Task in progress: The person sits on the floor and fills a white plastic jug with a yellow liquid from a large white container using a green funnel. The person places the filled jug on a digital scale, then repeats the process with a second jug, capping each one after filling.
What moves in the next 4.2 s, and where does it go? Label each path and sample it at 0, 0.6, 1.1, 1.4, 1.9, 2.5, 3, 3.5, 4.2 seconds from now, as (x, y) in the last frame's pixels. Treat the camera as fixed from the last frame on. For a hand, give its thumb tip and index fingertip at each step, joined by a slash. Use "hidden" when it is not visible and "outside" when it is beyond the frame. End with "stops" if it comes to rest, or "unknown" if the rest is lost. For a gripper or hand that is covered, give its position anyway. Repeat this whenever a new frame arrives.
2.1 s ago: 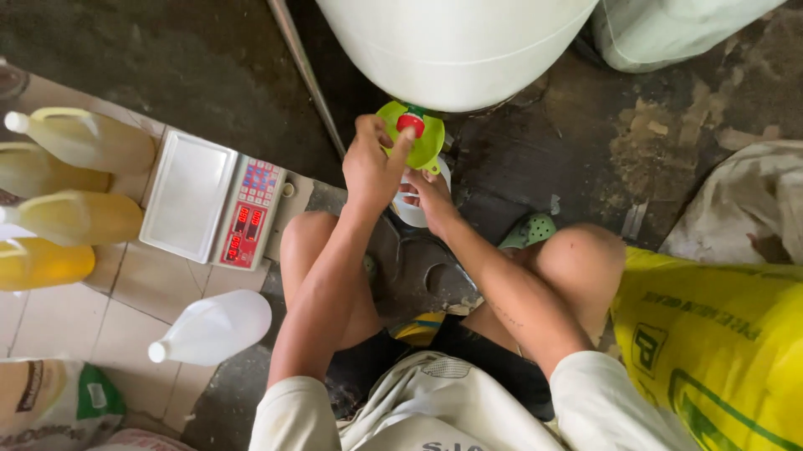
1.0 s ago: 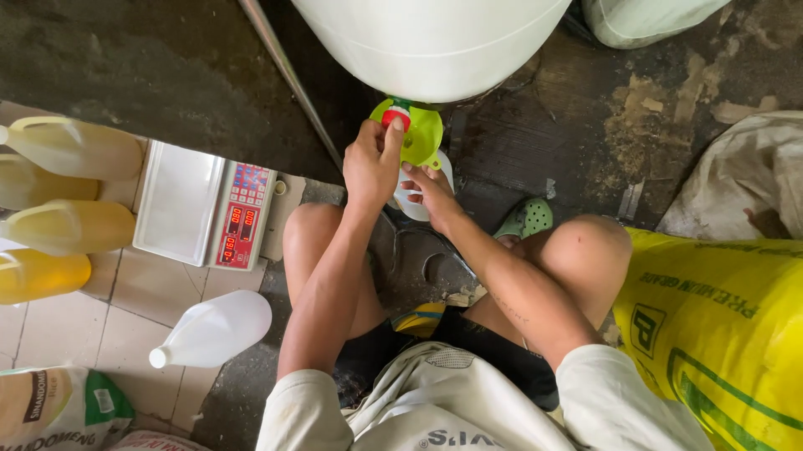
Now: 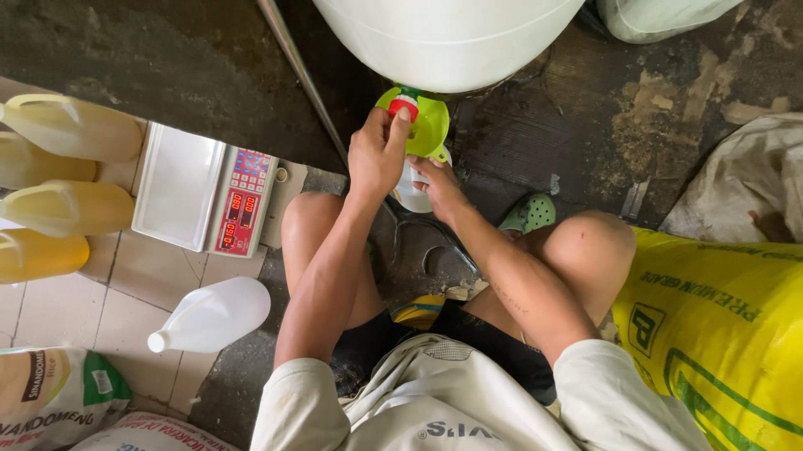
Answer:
white plastic jug with orange label: (419, 183) (421, 181) (416, 187) (411, 193) (405, 197) (408, 197) (408, 201) (409, 203) (413, 197)
right hand: (407, 155)/(415, 149) (412, 143)/(425, 146) (417, 151)/(418, 142) (407, 134)/(411, 136) (404, 140)/(407, 138) (415, 137)/(411, 138) (412, 140)/(410, 141) (413, 142)/(411, 143) (419, 145)/(419, 145)

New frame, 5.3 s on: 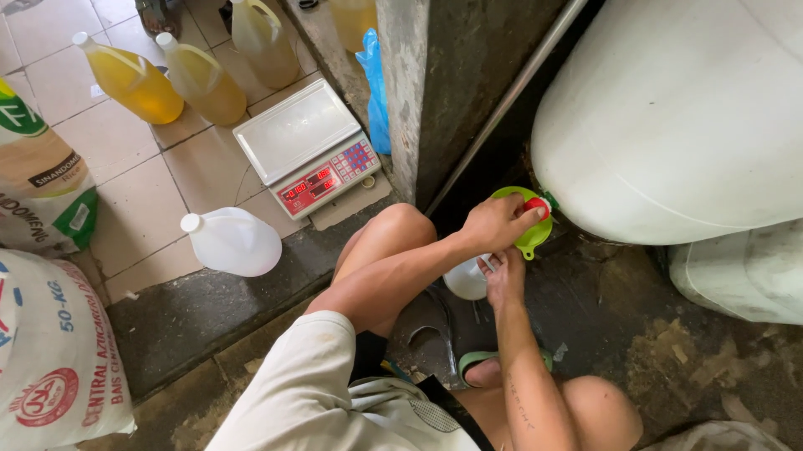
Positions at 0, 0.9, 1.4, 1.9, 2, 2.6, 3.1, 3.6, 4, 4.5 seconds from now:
left hand: (545, 212)/(520, 222) (542, 210)/(517, 223) (507, 202)/(481, 212) (477, 206)/(457, 208) (478, 215)/(454, 216) (469, 217)/(448, 213) (455, 213)/(433, 209) (460, 212)/(432, 214) (459, 211)/(435, 207) (463, 216)/(438, 211)
right hand: (504, 240)/(503, 239) (503, 241)/(501, 240) (508, 231)/(498, 238) (512, 233)/(502, 240) (514, 232)/(507, 241) (509, 229)/(500, 238) (509, 233)/(500, 240) (515, 232)/(506, 244) stops

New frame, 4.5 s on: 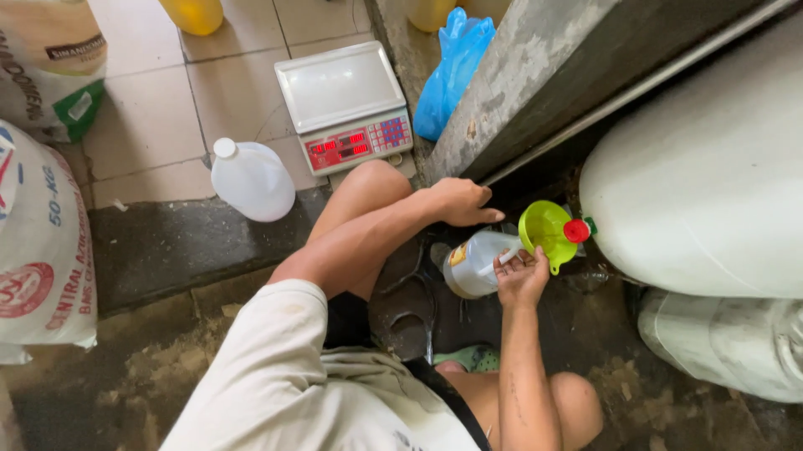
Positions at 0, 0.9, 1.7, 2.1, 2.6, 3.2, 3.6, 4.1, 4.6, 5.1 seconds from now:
left hand: (505, 219)/(476, 208) (505, 227)/(483, 218) (494, 185)/(504, 199) (306, 135)/(416, 133) (383, 117)/(424, 134) (371, 112)/(419, 125) (360, 119)/(414, 140) (361, 120)/(413, 146) (369, 121)/(418, 148) (377, 125)/(420, 149)

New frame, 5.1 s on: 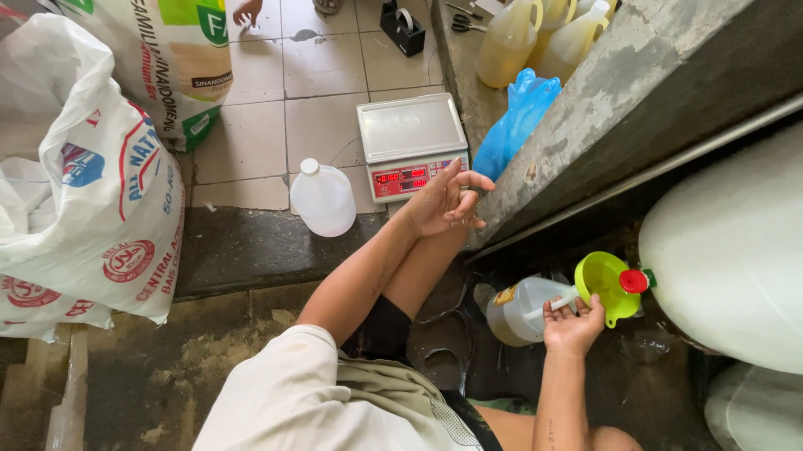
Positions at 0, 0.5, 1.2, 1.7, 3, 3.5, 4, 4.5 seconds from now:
white plastic jug with orange label: (527, 309) (535, 308) (533, 307) (534, 306) (533, 305) (536, 305) (548, 304) (532, 309)
left hand: (455, 160)/(492, 185) (469, 176)/(507, 205) (490, 191)/(519, 213) (495, 186)/(521, 210) (491, 180)/(519, 200) (489, 181)/(516, 201) (529, 209)/(546, 228) (628, 279)/(590, 275)
right hand: (599, 292)/(581, 299) (593, 303)/(573, 302) (592, 305)/(580, 304) (595, 300)/(581, 297) (591, 289)/(576, 294) (587, 290)/(574, 296) (587, 296)/(578, 301) (578, 302)/(572, 294)

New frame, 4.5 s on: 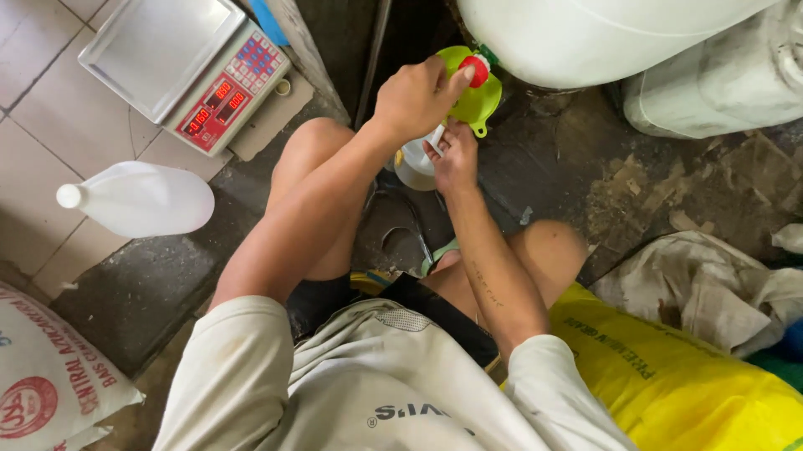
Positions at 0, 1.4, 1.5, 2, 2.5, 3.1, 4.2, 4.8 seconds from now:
left hand: (470, 72)/(436, 94) (478, 72)/(454, 94) (480, 75)/(454, 92) (474, 69)/(448, 96) (472, 67)/(448, 94) (473, 68)/(447, 92) (475, 67)/(446, 96) (482, 92)/(454, 74)

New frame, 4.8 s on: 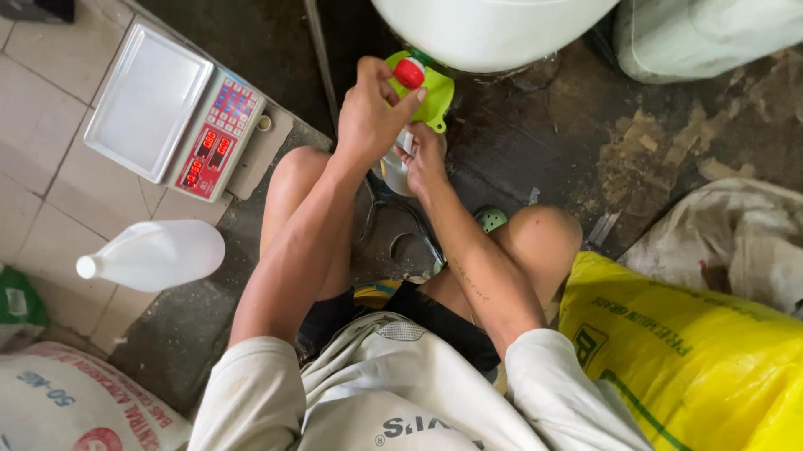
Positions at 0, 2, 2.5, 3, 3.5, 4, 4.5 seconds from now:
green plastic funnel: (422, 91) (453, 94) (455, 99) (447, 89) (445, 74) (430, 68) (438, 75)
white plastic jug with orange label: (398, 167) (404, 180) (407, 184) (403, 178) (404, 168) stops
red tap knob: (409, 73) hidden hidden hidden (419, 54) (413, 50) (412, 54)
right hand: (409, 126)/(410, 124) (428, 116)/(435, 124) (427, 117)/(432, 107) (424, 114)/(433, 110) (434, 108)/(443, 112) (421, 99)/(417, 104) (422, 105)/(421, 113)

